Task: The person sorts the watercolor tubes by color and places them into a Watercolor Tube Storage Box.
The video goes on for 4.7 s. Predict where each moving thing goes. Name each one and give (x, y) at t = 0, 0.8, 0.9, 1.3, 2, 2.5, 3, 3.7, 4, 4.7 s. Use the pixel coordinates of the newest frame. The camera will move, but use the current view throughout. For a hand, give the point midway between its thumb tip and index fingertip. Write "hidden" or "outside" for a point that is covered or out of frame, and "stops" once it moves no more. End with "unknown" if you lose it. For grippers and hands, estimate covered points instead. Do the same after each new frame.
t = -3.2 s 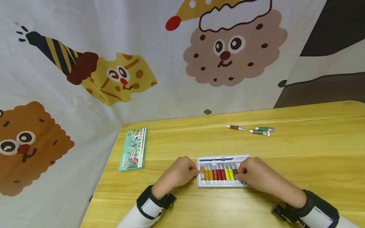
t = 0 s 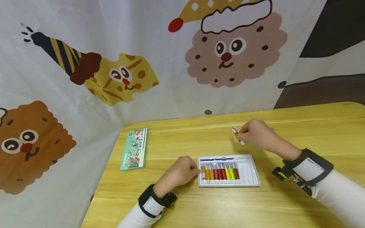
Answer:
brown paint tube: (238, 136) (240, 172) stops
right hand: (241, 141) (242, 173) (241, 174) (240, 175) (241, 176) (240, 176) (241, 176) (252, 145) (259, 136) (266, 141)

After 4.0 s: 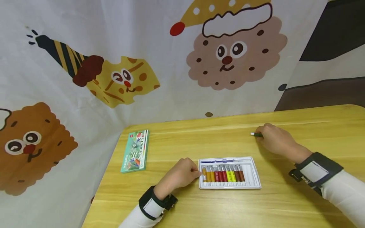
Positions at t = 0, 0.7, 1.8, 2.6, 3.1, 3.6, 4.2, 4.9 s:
green paint tube: (259, 134) (261, 141) (257, 147) (246, 173) stops
right hand: (260, 138) (266, 143) (258, 150) (245, 175) (244, 178) (246, 177) (249, 181) (249, 182)

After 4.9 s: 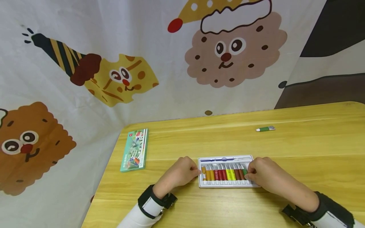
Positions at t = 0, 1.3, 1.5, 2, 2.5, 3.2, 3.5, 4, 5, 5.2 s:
green paint tube: (265, 129) (265, 129) (263, 129) (264, 129) (263, 128) (264, 130) (263, 131) (258, 151) (250, 172) (250, 172)
right hand: (249, 180) (263, 134) (268, 130) (268, 126) (268, 132) (268, 135) (264, 134) (257, 153) (250, 175) (251, 176)

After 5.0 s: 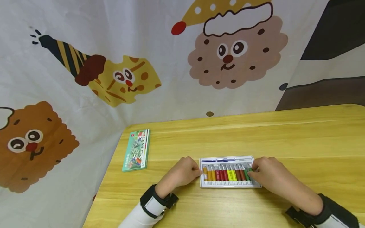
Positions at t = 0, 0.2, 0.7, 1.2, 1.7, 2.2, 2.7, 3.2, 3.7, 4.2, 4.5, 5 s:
teal watercolor box sleeve: (136, 150) (136, 150) (136, 150) (136, 150) (136, 150) (136, 150) (136, 150) (136, 150) (136, 150) (136, 150) (137, 150) (146, 147)
left hand: (201, 177) (201, 177) (201, 177) (201, 177) (201, 177) (201, 177) (201, 177) (202, 177) (182, 151) (146, 149) (147, 159) (151, 156)
right hand: (251, 175) (252, 176) (255, 179) (255, 179) (258, 175) (261, 171) (261, 173) (259, 174) (259, 174) (259, 174) (259, 174) (264, 171)

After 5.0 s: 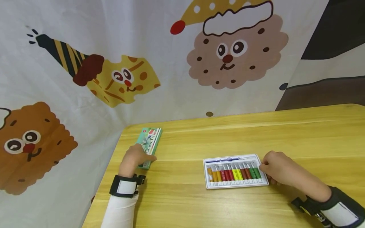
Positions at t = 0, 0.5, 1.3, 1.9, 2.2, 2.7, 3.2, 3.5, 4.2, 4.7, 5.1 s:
white paint tube tray: (236, 172) (245, 165) (257, 156) (257, 156) (257, 157) (256, 156) (254, 156) (253, 156) (253, 156) (252, 157) (249, 157)
teal watercolor box sleeve: (145, 148) (159, 147) (170, 150) (170, 151) (174, 151) (184, 154) (197, 157) (199, 156) (201, 158) (204, 158) (207, 159)
left hand: (150, 157) (159, 152) (167, 154) (155, 153) (158, 157) (168, 156) (179, 156) (181, 157) (183, 157) (186, 162) (188, 164)
right hand: (264, 172) (274, 166) (287, 158) (286, 158) (287, 159) (285, 158) (283, 157) (282, 158) (281, 158) (278, 157) (276, 157)

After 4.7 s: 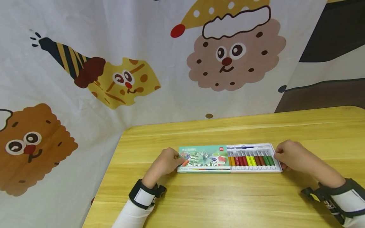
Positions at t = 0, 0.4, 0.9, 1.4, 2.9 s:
white paint tube tray: (251, 158) (248, 159) (245, 160) (242, 160) hidden
teal watercolor box sleeve: (204, 159) (206, 160) (209, 161) (211, 161) hidden
right hand: (277, 159) (275, 159) (272, 160) (268, 160) unknown

